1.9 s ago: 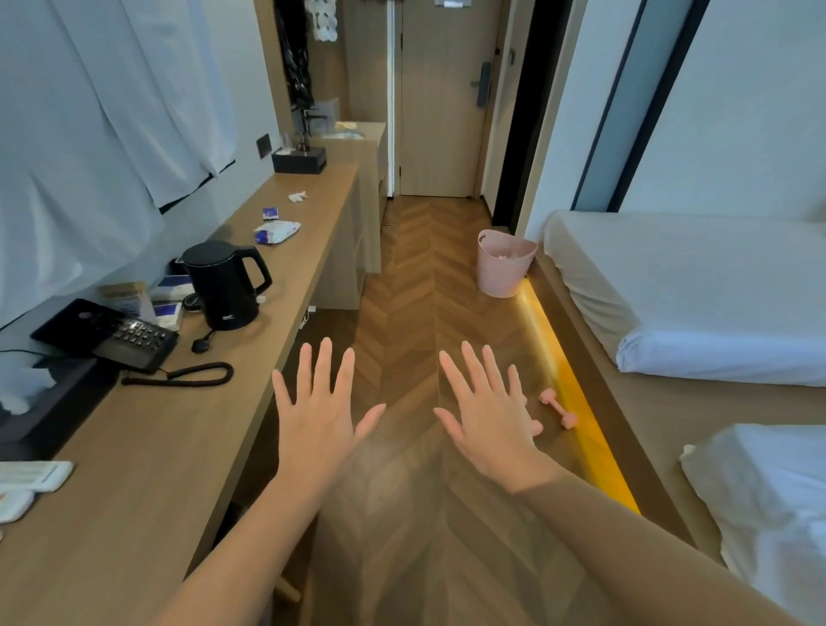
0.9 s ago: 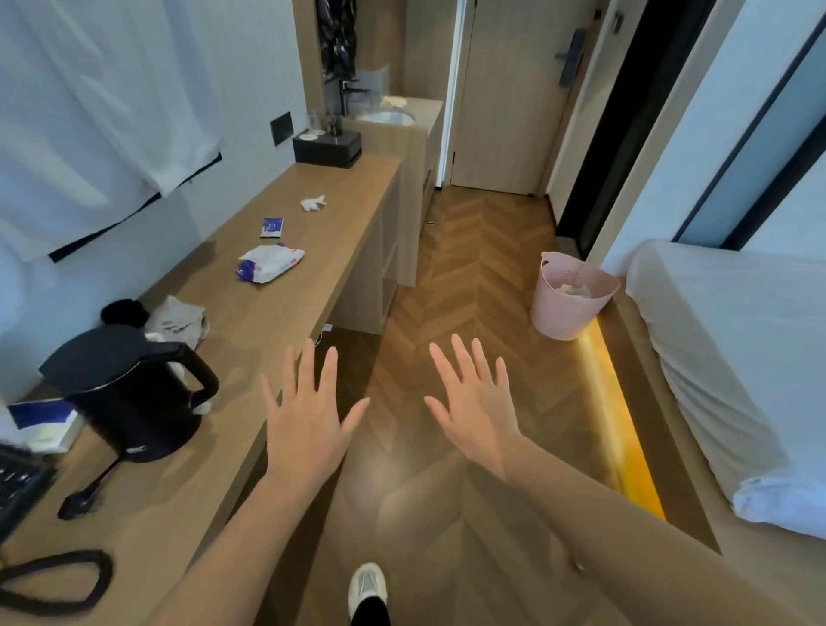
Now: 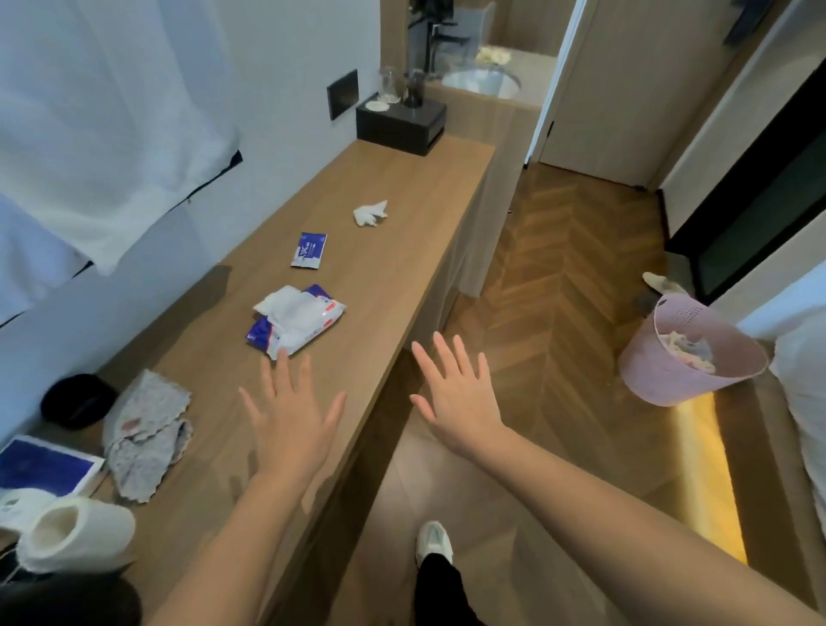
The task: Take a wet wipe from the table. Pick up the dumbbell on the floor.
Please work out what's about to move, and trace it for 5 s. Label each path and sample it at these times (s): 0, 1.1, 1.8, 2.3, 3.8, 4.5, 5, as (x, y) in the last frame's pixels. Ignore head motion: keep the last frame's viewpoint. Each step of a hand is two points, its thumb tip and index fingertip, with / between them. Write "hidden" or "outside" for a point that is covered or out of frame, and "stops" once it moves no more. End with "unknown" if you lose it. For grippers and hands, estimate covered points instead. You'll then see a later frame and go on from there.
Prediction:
white wet wipe: (297, 316) (296, 322) (308, 305) (425, 297) outside outside outside
left hand: (342, 385)/(302, 351) (283, 319)/(262, 316) (297, 304)/(296, 292) (413, 274)/(415, 290) outside outside outside
right hand: (409, 390)/(417, 341) (308, 311)/(301, 291) (319, 298)/(311, 286) (439, 276)/(430, 289) outside outside outside

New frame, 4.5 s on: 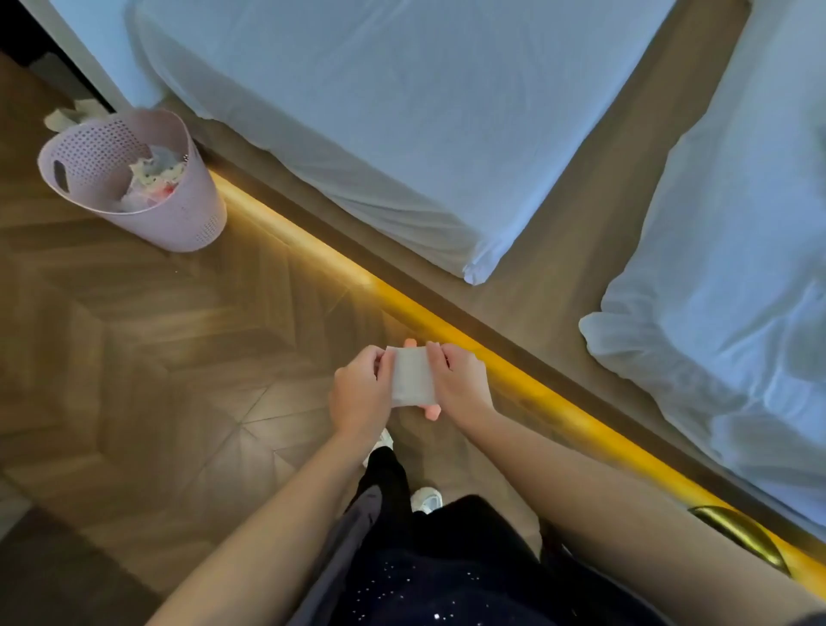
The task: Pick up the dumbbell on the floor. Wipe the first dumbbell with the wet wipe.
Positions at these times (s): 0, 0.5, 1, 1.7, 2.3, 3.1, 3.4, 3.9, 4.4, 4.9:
white wet wipe: (412, 376) (402, 297) (404, 361) (346, 379) (363, 403) (404, 398) (370, 399) (373, 389) (375, 414) (420, 425)
pink dumbbell: (431, 412) (431, 412) (431, 412) (431, 412) (431, 412) (431, 412) (431, 412) (414, 398) (416, 435) (469, 448)
left hand: (385, 348)/(390, 373) (368, 292)/(380, 309) (369, 375)/(382, 383) (325, 409)/(339, 404) (358, 423)/(364, 418) (402, 418)/(408, 412) (393, 426)/(401, 419) (401, 390)/(401, 396) (389, 424)/(391, 435) (441, 421)/(426, 448)
right hand: (430, 342)/(422, 367) (399, 262)/(418, 282) (385, 334)/(405, 351) (322, 368)/(334, 376) (344, 402)/(351, 404) (393, 396)/(396, 396) (364, 398)/(364, 403) (367, 391)/(364, 390) (372, 415)/(374, 416) (417, 433)/(428, 446)

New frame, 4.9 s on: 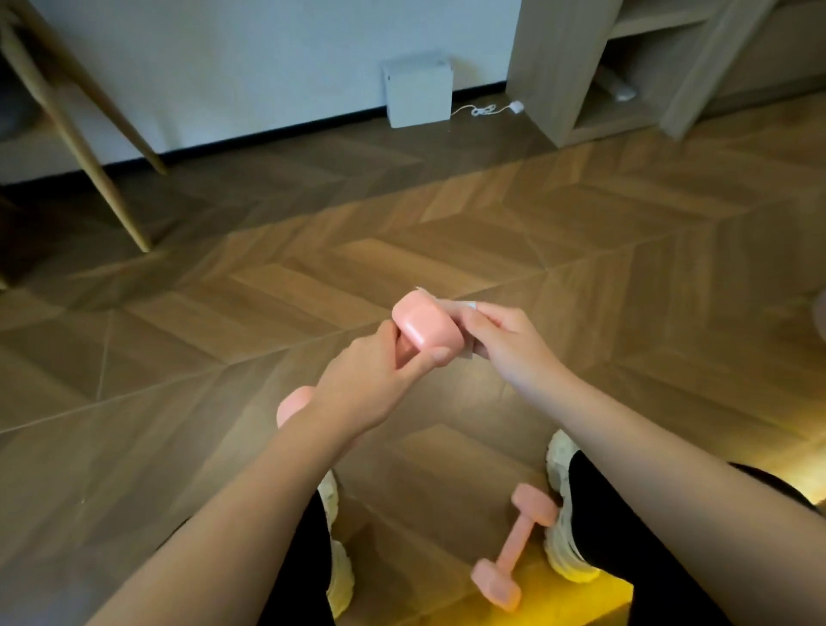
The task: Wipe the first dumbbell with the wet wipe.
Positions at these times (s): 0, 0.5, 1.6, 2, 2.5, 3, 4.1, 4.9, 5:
white wet wipe: (467, 323) (421, 307) (452, 321) (451, 307) (446, 309) (450, 305) (457, 303) (449, 299) (450, 299)
pink dumbbell: (365, 370) (366, 380) (372, 375) (374, 370) (375, 370) (380, 371) (388, 363) (379, 361) (378, 363)
left hand: (453, 345)/(417, 333) (442, 357)/(410, 363) (438, 343)/(411, 362) (441, 342)/(414, 355) (434, 333)/(415, 349) (434, 329)/(419, 346) (417, 307)/(406, 348) (444, 345)/(415, 353) (442, 349)/(415, 353)
right hand: (458, 310)/(426, 307) (446, 321)/(415, 311) (467, 325)/(438, 322) (462, 317)/(435, 322) (467, 314)/(445, 344) (459, 313)/(427, 312) (472, 309)/(445, 329) (465, 311)/(436, 299) (467, 312)/(437, 298)

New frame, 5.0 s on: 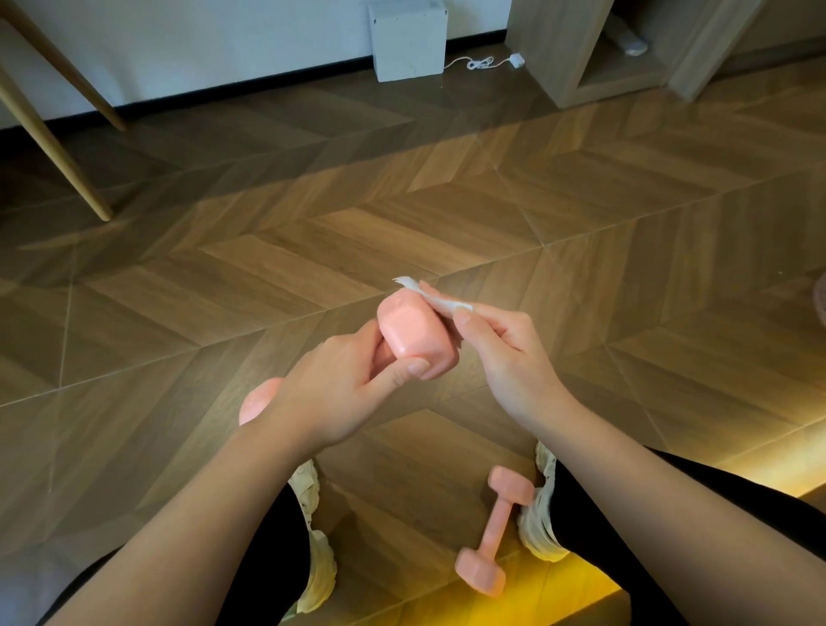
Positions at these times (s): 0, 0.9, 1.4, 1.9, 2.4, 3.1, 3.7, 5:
white wet wipe: (434, 296) (420, 299) (432, 298) (435, 286) (449, 353) (461, 347) (389, 302) (386, 349)
pink dumbbell: (346, 374) (347, 381) (354, 375) (352, 365) (348, 370) (378, 289) (298, 320) (310, 321)
left hand: (422, 360)/(392, 357) (410, 334)/(386, 360) (391, 306)/(380, 349) (403, 332)/(387, 345) (425, 399)/(395, 359) (400, 311)/(378, 341) (310, 275)/(299, 300) (306, 273)/(300, 294)
right hand: (453, 311)/(419, 295) (447, 313)/(420, 342) (448, 321)/(424, 329) (458, 308)/(428, 284) (408, 370)/(403, 341) (449, 295)/(440, 306) (375, 349)/(378, 295) (371, 353)/(367, 326)

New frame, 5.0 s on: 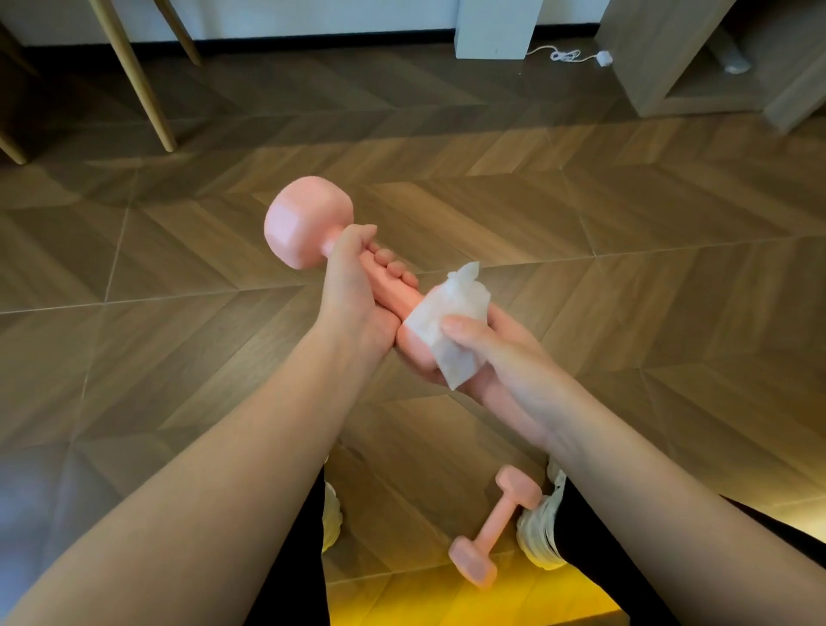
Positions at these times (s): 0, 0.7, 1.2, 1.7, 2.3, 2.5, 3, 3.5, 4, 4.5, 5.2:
white wet wipe: (449, 323) (452, 324) (456, 324) (475, 317) (456, 329) (464, 318) (472, 318) (460, 325) (459, 332) (457, 330) (463, 328)
left hand: (381, 231)/(372, 251) (381, 227)/(365, 253) (380, 224)/(365, 249) (381, 217)/(370, 246) (384, 217)/(378, 245) (379, 220)/(371, 251) (384, 218)/(377, 250) (387, 220)/(377, 252) stops
right hand: (438, 323)/(431, 296) (434, 315)/(429, 296) (443, 312)/(429, 296) (461, 300)/(431, 302) (436, 327)/(436, 302) (450, 299)/(433, 300) (462, 298)/(438, 299) (447, 298)/(433, 302) (435, 307)/(430, 307) (444, 314)/(431, 304) (446, 309)/(433, 309)

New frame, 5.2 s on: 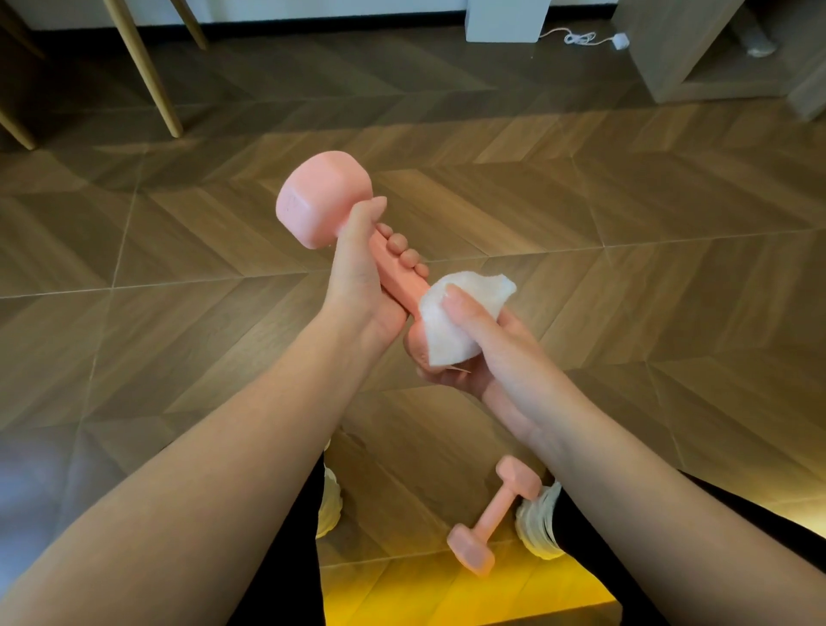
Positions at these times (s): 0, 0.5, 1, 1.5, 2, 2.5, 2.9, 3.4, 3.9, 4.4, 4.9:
white wet wipe: (461, 315) (449, 329) (452, 332) (470, 316) (438, 331) (481, 309) (442, 330) (471, 309) (440, 322) (465, 306) (455, 330)
pink dumbbell: (386, 265) (381, 271) (368, 270) (369, 271) (372, 271) (371, 268) (377, 269) (370, 267) (372, 268) (368, 267) (387, 278)
left hand: (390, 201)/(384, 233) (385, 210)/(377, 238) (368, 206)/(359, 239) (366, 205)/(359, 240) (368, 206)/(361, 242) (370, 202)/(363, 240) (375, 202)/(367, 240) (370, 202)/(363, 239) (367, 205)/(356, 238) (363, 203)/(352, 235) (392, 212)/(379, 241)
right hand: (442, 295)/(431, 296) (427, 341)/(438, 287) (428, 338)/(430, 280) (447, 294)/(433, 281) (409, 347)/(432, 281) (460, 287)/(436, 286) (418, 352)/(433, 286) (449, 284)/(431, 288) (420, 341)/(430, 295) (460, 286)/(422, 293) (433, 316)/(435, 302)

